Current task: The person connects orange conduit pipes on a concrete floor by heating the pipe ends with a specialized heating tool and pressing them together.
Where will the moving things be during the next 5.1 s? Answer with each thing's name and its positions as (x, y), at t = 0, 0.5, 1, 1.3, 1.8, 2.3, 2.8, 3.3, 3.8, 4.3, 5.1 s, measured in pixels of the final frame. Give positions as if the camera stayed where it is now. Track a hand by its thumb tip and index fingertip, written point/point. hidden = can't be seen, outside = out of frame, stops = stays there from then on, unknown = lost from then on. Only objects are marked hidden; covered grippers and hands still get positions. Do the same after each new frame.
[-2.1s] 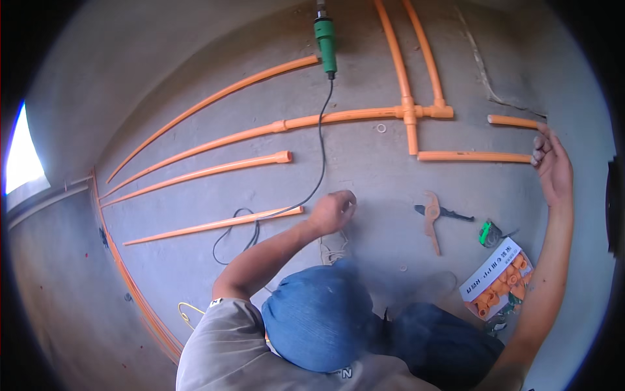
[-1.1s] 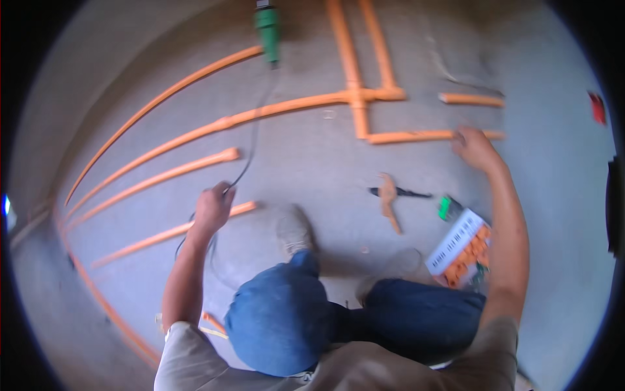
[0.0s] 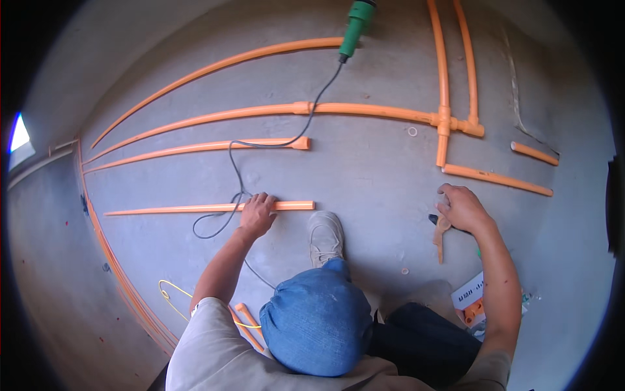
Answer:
long plain orange pipe: (215, 208) (241, 209) (225, 197) (247, 169) (280, 166) (294, 159) (255, 163) (242, 161) (240, 162) (245, 162) (254, 160)
left hand: (276, 211)/(272, 198) (344, 206)/(348, 188) (302, 191)/(285, 187) (320, 174)/(303, 167) (300, 171)/(298, 159) (305, 166)/(304, 152) (294, 164)/(290, 151) (299, 159)/(288, 147) (299, 156)/(288, 147) unknown
right hand: (438, 207)/(441, 195) (397, 209)/(394, 186) (408, 194)/(413, 186) (422, 182)/(428, 172) (432, 175)/(439, 160) (424, 171)/(430, 159) (429, 170)/(434, 161) (433, 167)/(437, 156) (434, 166)/(438, 155) unknown

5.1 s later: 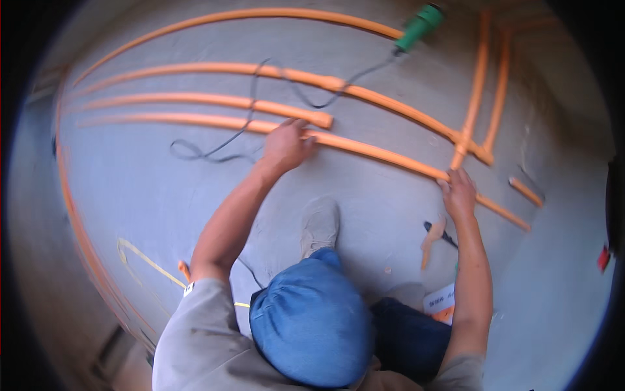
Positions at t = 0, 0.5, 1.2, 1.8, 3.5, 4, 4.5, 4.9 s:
long plain orange pipe: (269, 128) (286, 154) (318, 147) (314, 150) (308, 163) (190, 172) stops
short orange pipe section: hidden hidden hidden hidden hidden (414, 185) (378, 214) (427, 216)
pipe cutter: (435, 236) (435, 236) (400, 218) (388, 212) (372, 221) (373, 211) (451, 228) (451, 228)
left hand: (309, 136)/(302, 123) (306, 160)/(298, 152) (393, 167)/(378, 155) (390, 171)/(377, 161) (395, 189)/(397, 174) (368, 185)/(358, 177) (346, 210)/(343, 202) (290, 171)/(291, 159)
right hand: (439, 180)/(446, 170) (425, 242)/(454, 222) (382, 235)/(387, 228) (367, 217)/(376, 205) (348, 216)/(354, 213) (369, 223)/(374, 207) (388, 227)/(395, 208) (417, 216)/(428, 212)

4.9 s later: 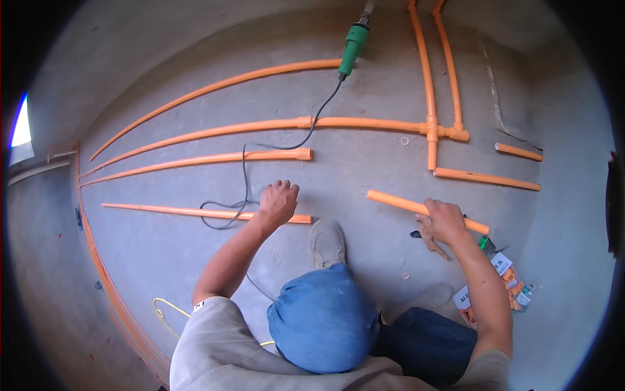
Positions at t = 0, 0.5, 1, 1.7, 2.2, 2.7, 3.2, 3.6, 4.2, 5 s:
long plain orange pipe: (210, 213) (205, 214) (199, 226) (197, 212) (198, 210) (199, 201) stops
short orange pipe section: (428, 211) (416, 210) (411, 206) (336, 178) (321, 165) (320, 164) (338, 165) (378, 163) (452, 165) (440, 163)
left hand: (296, 202)/(295, 192) (301, 227)/(290, 219) (279, 202)/(271, 195) (238, 191)/(234, 184) (234, 195)/(232, 191) (238, 182)/(230, 178) (254, 218)/(247, 214) (277, 213)/(276, 204) (301, 133)/(303, 117) (300, 125)/(299, 123)
right hand: (418, 215)/(428, 208) (410, 214)/(419, 209) (405, 211)/(414, 204) (338, 181)/(330, 163) (319, 159)/(316, 151) (314, 167)/(314, 154) (335, 171)/(336, 155) (370, 171)/(370, 157) (443, 165)/(446, 159) (436, 165)/(441, 160)

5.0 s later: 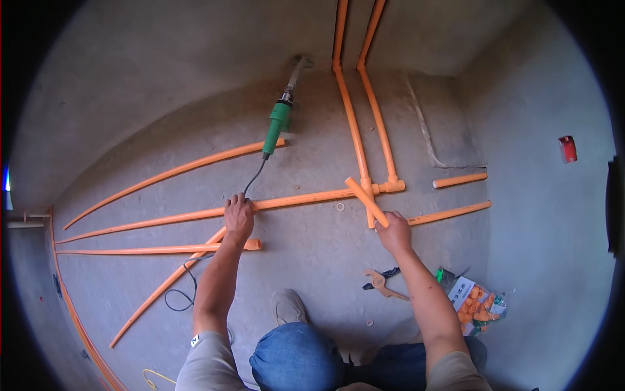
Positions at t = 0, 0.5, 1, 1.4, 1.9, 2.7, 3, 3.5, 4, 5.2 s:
short orange pipe section: (381, 217) (374, 222) (369, 220) (374, 219) (386, 221) (377, 228) (376, 229) (397, 222) (360, 243) (322, 224)
left hand: (248, 207)/(247, 205) (247, 210)/(244, 204) (245, 211)/(242, 204) (246, 210)/(243, 202) (253, 207)/(251, 197) (249, 206)/(249, 203) (249, 207)/(249, 202) (250, 243)/(243, 228) (255, 249)/(253, 232) (261, 244)/(251, 222)
right hand: (377, 220)/(381, 214) (366, 221)/(373, 215) (365, 219)/(370, 214) (368, 214)/(373, 211) (377, 220)/(383, 215) (367, 225)/(376, 224) (368, 227)/(375, 225) (389, 220)/(392, 216) (353, 247)/(355, 234) (311, 227)/(305, 215)

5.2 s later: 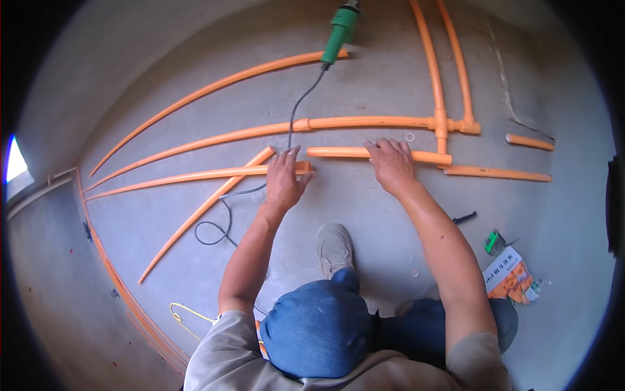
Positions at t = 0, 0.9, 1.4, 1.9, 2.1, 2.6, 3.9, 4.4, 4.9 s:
short orange pipe section: (381, 153) (372, 159) (369, 157) (369, 157) (374, 150) (430, 163) (457, 114) (461, 149) (421, 177)
orange pipe with end coupling: (197, 176) (203, 178) (194, 176) (191, 179) (184, 178) (183, 195) stops
green corded pipe heating tool: (343, 25) (343, 25) (343, 25) (343, 25) (343, 25) (339, 24) (187, 247) (312, 227) (309, 228)
left hand: (306, 170)/(296, 144) (299, 175)/(298, 152) (303, 175)/(298, 148) (304, 176)/(298, 150) (302, 173)/(294, 149) (340, 58)/(323, 59) (237, 258)/(230, 251) (318, 258)/(312, 262) (326, 260)/(323, 257)
right hand: (367, 155)/(361, 141) (363, 157)/(353, 151) (364, 161)/(355, 148) (363, 162)/(356, 147) (368, 157)/(363, 141) (421, 160)/(426, 149) (445, 110)/(444, 111) (451, 151)/(456, 144) (410, 182)/(419, 173)

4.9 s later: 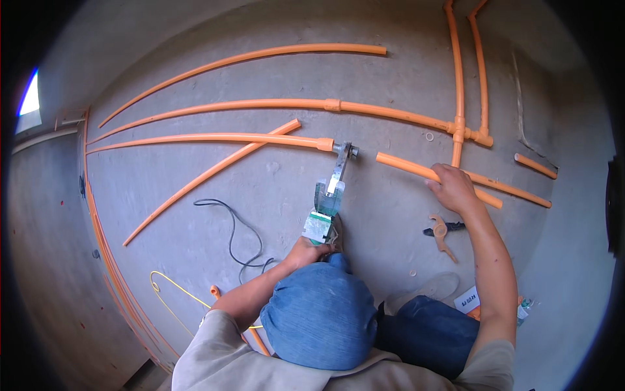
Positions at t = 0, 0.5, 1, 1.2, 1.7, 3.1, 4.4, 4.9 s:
short orange pipe section: (439, 177) (432, 177) (422, 165) (421, 163) (420, 158) (412, 160) (420, 160) (420, 163)
orange pipe with end coupling: (212, 137) (212, 137) (212, 137) (212, 137) (212, 137) (212, 137) (212, 137) (228, 122)
green corded pipe heating tool: (326, 203) (328, 200) (329, 203) (330, 204) (333, 199) (338, 207) stops
left hand: (332, 244)/(329, 241) (334, 241)/(332, 240) (337, 241)/(333, 245) (339, 242)/(333, 245) (344, 240)/(338, 242) (344, 242)/(339, 246) (293, 207)/(288, 197) (316, 152)/(317, 145)
right hand: (429, 179)/(438, 174) (417, 179)/(427, 173) (406, 168)/(415, 163) (407, 165)/(415, 159) (404, 161)/(411, 154) (393, 162)/(407, 157) (394, 160)/(408, 155) (399, 164)/(408, 158)

